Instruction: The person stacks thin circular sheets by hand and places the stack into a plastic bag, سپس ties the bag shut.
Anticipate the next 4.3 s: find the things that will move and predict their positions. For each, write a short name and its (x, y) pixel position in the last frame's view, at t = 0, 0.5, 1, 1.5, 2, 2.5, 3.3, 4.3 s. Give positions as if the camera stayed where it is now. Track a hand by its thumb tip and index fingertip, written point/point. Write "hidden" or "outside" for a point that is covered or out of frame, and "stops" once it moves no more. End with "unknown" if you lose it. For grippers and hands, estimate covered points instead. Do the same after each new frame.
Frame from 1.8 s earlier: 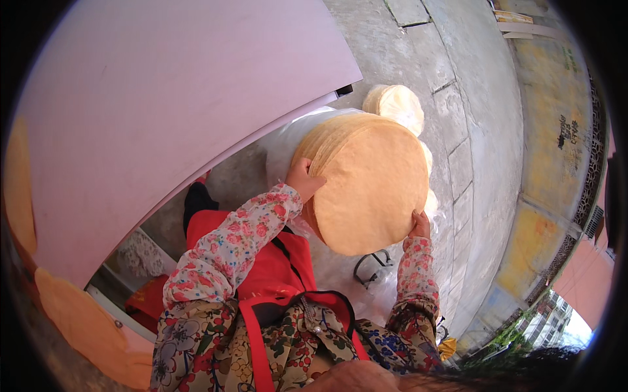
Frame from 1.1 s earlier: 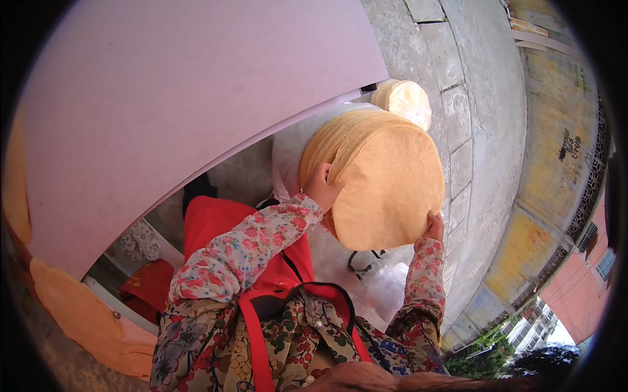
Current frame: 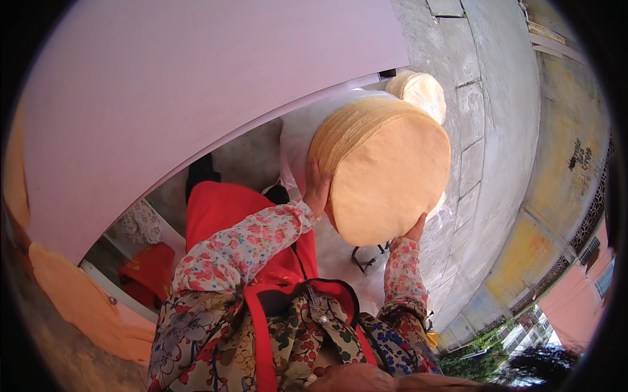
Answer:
tall stack of round yellow sheets: (385, 173) (374, 156) (373, 167) (381, 162) (395, 157) (441, 163) (445, 167) (438, 162)
left hand: (326, 174)/(313, 157) (331, 157)/(322, 142) (327, 165)/(316, 148) (284, 167)/(283, 158) (308, 181)/(305, 165) (330, 154)/(327, 146) (303, 87)/(297, 93) (290, 146)/(281, 139)
right hand: (425, 213)/(412, 199) (421, 199)/(415, 188) (415, 203)/(411, 193) (396, 200)/(396, 188) (436, 174)/(431, 159) (431, 173)/(433, 153) (442, 194)/(438, 168) (445, 145)/(437, 125)

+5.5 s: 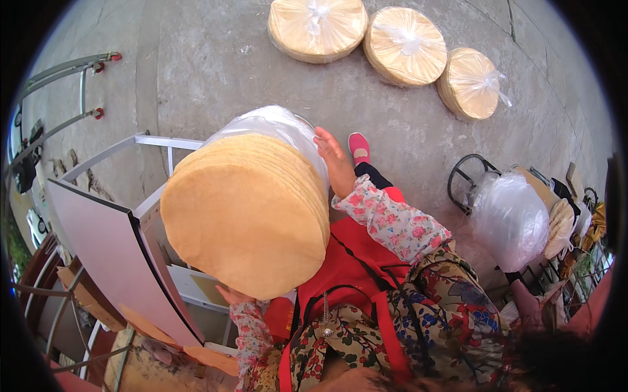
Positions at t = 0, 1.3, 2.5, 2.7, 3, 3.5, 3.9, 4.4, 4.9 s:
tall stack of round yellow sheets: (244, 220) (261, 210) (251, 219) stops
clear plastic bag: (277, 127) (276, 113) (240, 113) (237, 110) (239, 104) (266, 203) (271, 190) (269, 192) (250, 232)
left hand: (217, 276)/(228, 257) (211, 246)/(215, 241) (234, 253)/(239, 241) (250, 255)/(256, 244) (260, 258)/(264, 249) (246, 295)/(246, 288) (262, 266)/(234, 261) (295, 265)/(298, 258) (272, 307)/(272, 304)
right hand: (321, 148)/(316, 135) (304, 114)/(305, 119) (323, 137)/(320, 137) (343, 140)/(341, 138) (345, 179)/(338, 174) (354, 164)/(360, 163) (215, 103)/(221, 101) (195, 152)/(197, 138) (155, 201)/(150, 186)

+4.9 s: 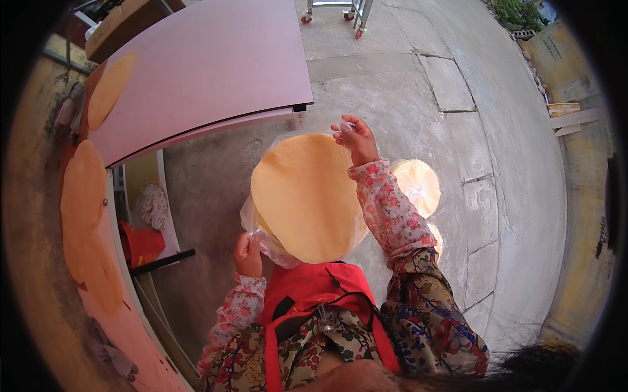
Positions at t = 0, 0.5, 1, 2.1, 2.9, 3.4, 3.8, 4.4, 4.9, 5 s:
clear plastic bag: (304, 200) (272, 188) (285, 205) (300, 197) (306, 197) (316, 202) (313, 200) (310, 198) (308, 193) (309, 193)
left hand: (257, 237)/(259, 236) (189, 233)/(217, 222) (254, 220)/(258, 188) (289, 183)/(292, 167) (314, 224)/(315, 236) (306, 262)/(302, 265) (298, 258)/(295, 259) (296, 256)/(293, 254) (295, 174)/(295, 174) (293, 178)/(294, 177)
right hand: (337, 132)/(338, 124) (380, 142)/(376, 114) (345, 208)/(336, 202) (305, 186)/(298, 189) (316, 156)/(321, 149) (332, 151)/(335, 147) (315, 240)/(312, 222) (335, 202)/(343, 198) (333, 193)/(333, 183) (338, 191)/(337, 178)

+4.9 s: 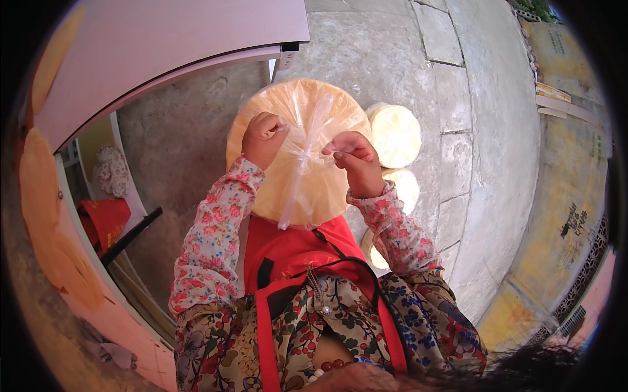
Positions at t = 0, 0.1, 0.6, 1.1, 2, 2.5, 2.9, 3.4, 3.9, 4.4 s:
left hand: (285, 129)/(283, 128) (283, 134)/(284, 133) (310, 166)/(310, 162) (323, 162)/(322, 156) (310, 151)/(314, 152) (310, 151)/(307, 164) (296, 175)/(298, 176) (299, 154)/(299, 152) (314, 151)/(310, 144) (297, 155)/(301, 149)
right hand: (337, 157)/(337, 145) (342, 154)/(340, 137) (341, 125)/(339, 119) (276, 115)/(271, 102) (337, 123)/(338, 109) (347, 94)/(346, 97) (329, 106)/(332, 108) (338, 104)/(336, 109) (329, 156)/(313, 138) (334, 162)/(337, 172)

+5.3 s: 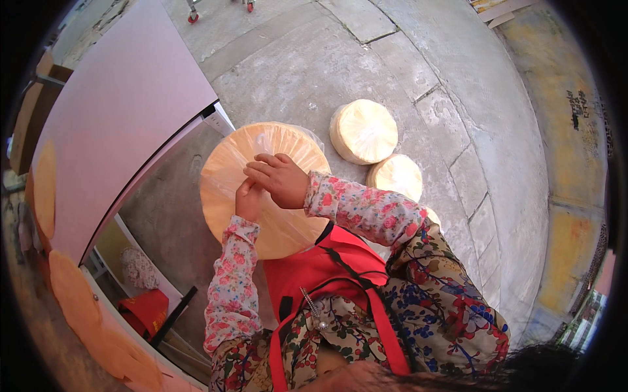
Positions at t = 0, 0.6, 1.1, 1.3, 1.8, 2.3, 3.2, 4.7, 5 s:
tall stack of round yellow sheets: (265, 190) (265, 190) (265, 190) (265, 190) (265, 190) (296, 188) (436, 120) (413, 144) (413, 144)
clear plastic bag: (263, 186) (276, 195) (253, 191) (257, 185) (266, 196) (330, 180) (442, 118) (413, 144) (413, 144)
left hand: (259, 178)/(263, 170) (266, 196)/(259, 185) (269, 182)/(271, 180) (263, 192)/(264, 184) (257, 256)/(270, 252) (274, 240)/(287, 228) (292, 247)/(295, 253) (278, 252)/(279, 251) (253, 309)/(254, 306)
right hand: (265, 186)/(247, 170) (261, 187)/(257, 198) (264, 184)/(254, 179) (276, 184)/(273, 180) (270, 198)/(275, 202) (316, 206)/(325, 215) (439, 139)/(438, 138) (375, 189)/(373, 187) (318, 181)/(316, 176)

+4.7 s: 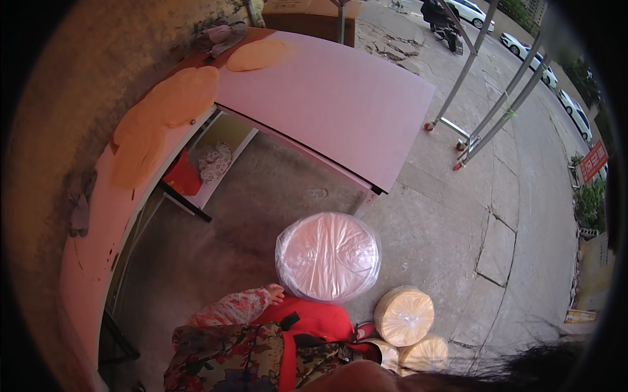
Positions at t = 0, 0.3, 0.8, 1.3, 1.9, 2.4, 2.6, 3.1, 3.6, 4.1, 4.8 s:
thin stack of round yellow sheets: (135, 152) (135, 152) (135, 152) (135, 152) (137, 157) (134, 156) (131, 153) (119, 122) (145, 156) stops
left hand: (283, 288)/(282, 289) (217, 277)/(219, 278) (192, 305)/(197, 306) (136, 188)/(137, 189) (124, 183)/(130, 185) (119, 179)/(121, 180) (117, 170)/(120, 170) (95, 133)/(98, 132) (137, 185)/(136, 190) (136, 187)/(134, 189) (131, 183)/(133, 184)
right hand: (368, 347)/(368, 345) (358, 298)/(360, 295) (326, 292)/(329, 285) (175, 156)/(177, 156) (161, 145)/(163, 148) (160, 152)/(163, 156) (158, 146)/(159, 156) (144, 104)/(145, 106) (175, 152)/(178, 147) (175, 157)/(178, 153) (171, 157)/(177, 154)

